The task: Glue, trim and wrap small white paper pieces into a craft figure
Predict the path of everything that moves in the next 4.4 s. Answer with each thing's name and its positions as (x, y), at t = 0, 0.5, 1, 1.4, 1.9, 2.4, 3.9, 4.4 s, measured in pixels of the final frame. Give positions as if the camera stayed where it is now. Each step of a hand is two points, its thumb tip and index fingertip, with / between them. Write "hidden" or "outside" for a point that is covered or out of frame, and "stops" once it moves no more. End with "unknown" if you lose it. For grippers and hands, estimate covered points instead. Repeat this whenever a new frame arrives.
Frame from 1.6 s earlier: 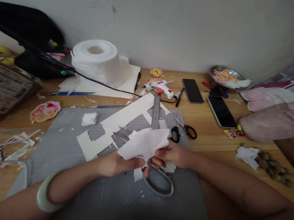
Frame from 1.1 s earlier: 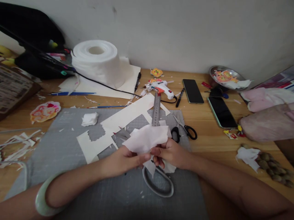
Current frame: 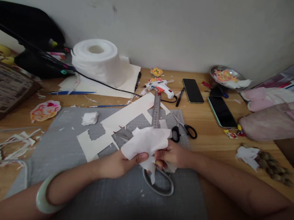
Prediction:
left hand: (149, 156)/(155, 156) (151, 155)/(158, 159) (150, 156)/(159, 157) (151, 161)/(162, 159) (150, 153)/(156, 148) (149, 163)/(159, 153) (151, 156)/(157, 165) (151, 155)/(157, 165)
right hand: (154, 154)/(157, 163) (149, 155)/(153, 161) (153, 156)/(152, 162) (153, 159)/(157, 164) (149, 152)/(153, 158) (150, 158)/(158, 163) (152, 154)/(158, 163) (150, 154)/(155, 162)

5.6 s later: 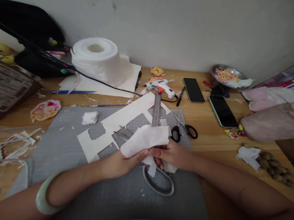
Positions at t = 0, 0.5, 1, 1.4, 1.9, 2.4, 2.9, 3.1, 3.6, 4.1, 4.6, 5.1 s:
white tissue sheet: (146, 139) (147, 141) (147, 140) (148, 141) (148, 141) (148, 143) (151, 150) (148, 144) (148, 140) stops
left hand: (152, 153)/(161, 157) (152, 155)/(160, 157) (150, 152)/(157, 159) (152, 154)/(160, 155) (152, 155)/(161, 155) (149, 152)/(157, 146) (150, 159)/(163, 165) (148, 149)/(156, 153) (152, 155)/(156, 152) (147, 142)/(149, 155) (153, 153)/(156, 158) (151, 149)/(157, 156)
right hand: (149, 152)/(155, 162) (152, 152)/(157, 159) (149, 153)/(150, 160) (150, 151)/(159, 160) (152, 151)/(157, 161) (151, 153)/(156, 159) (161, 163)/(162, 165) (153, 160)/(154, 163) (150, 151)/(153, 159) (149, 150)/(153, 160) (150, 149)/(155, 159) (148, 150)/(151, 159)

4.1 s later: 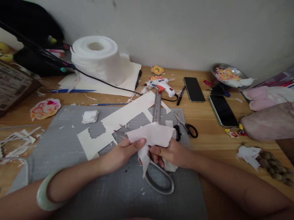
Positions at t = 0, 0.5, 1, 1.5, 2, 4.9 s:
white tissue sheet: (150, 136) (150, 137) (149, 138) (148, 137) (147, 135) (142, 134)
left hand: (148, 141)/(149, 154) (153, 152)/(156, 157) (151, 148)/(157, 155) (148, 139)/(152, 151) (149, 143)/(149, 151) (144, 141)/(142, 155)
right hand: (150, 149)/(154, 158) (150, 147)/(155, 157) (148, 148)/(151, 157) (150, 147)/(155, 158) (150, 146)/(154, 156) (149, 149)/(152, 150)

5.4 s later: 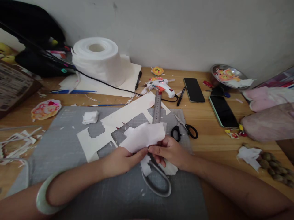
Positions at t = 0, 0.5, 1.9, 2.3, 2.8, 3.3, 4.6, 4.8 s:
white tissue sheet: (143, 138) (144, 137) (148, 140) (149, 144) (151, 151) (147, 151) (147, 139) (146, 139)
left hand: (147, 150)/(149, 152) (147, 144)/(143, 156) (150, 147)/(144, 158) (149, 152)/(147, 165) (149, 160)/(148, 173) (139, 158)/(147, 172) (150, 150)/(153, 165) (150, 145)/(152, 153)
right hand: (148, 150)/(153, 157) (148, 150)/(154, 158) (149, 151)/(151, 156) (150, 155)/(147, 156) (152, 165)/(146, 159) (164, 168)/(160, 170) (149, 151)/(156, 163) (149, 153)/(155, 164)

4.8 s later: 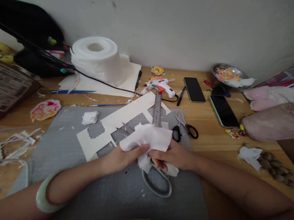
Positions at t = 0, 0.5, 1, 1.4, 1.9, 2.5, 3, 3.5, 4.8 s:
white tissue sheet: (147, 139) (142, 133) (144, 136) (145, 139) (145, 137) (144, 134) (145, 137) (147, 139) (148, 139)
left hand: (150, 145)/(152, 154) (145, 135)/(139, 151) (149, 142)/(146, 151) (151, 148)/(157, 162) (148, 144)/(142, 155) (148, 141)/(143, 154) (154, 153)/(159, 161) (153, 152)/(156, 159) (152, 154)/(152, 155)
right hand: (149, 153)/(156, 165) (149, 162)/(152, 163) (150, 148)/(155, 160) (148, 151)/(156, 164) (151, 154)/(157, 165) (148, 152)/(153, 157) (151, 148)/(156, 161) (150, 150)/(156, 164) (152, 146)/(157, 158)

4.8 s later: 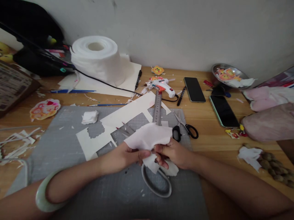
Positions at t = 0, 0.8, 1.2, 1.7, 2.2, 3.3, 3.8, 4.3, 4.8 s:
left hand: (152, 153)/(152, 154) (154, 155)/(156, 155) (153, 156)/(163, 162) (146, 150)/(142, 158) (154, 158)/(153, 165) (152, 154)/(148, 160) (151, 156)/(140, 163) (155, 160)/(155, 163) (154, 151)/(154, 162)
right hand: (152, 146)/(157, 158) (150, 149)/(152, 155) (154, 149)/(157, 160) (156, 144)/(161, 155) (150, 147)/(155, 159) (153, 148)/(161, 161) (160, 148)/(167, 157) (152, 148)/(158, 160) (154, 147)/(158, 159)

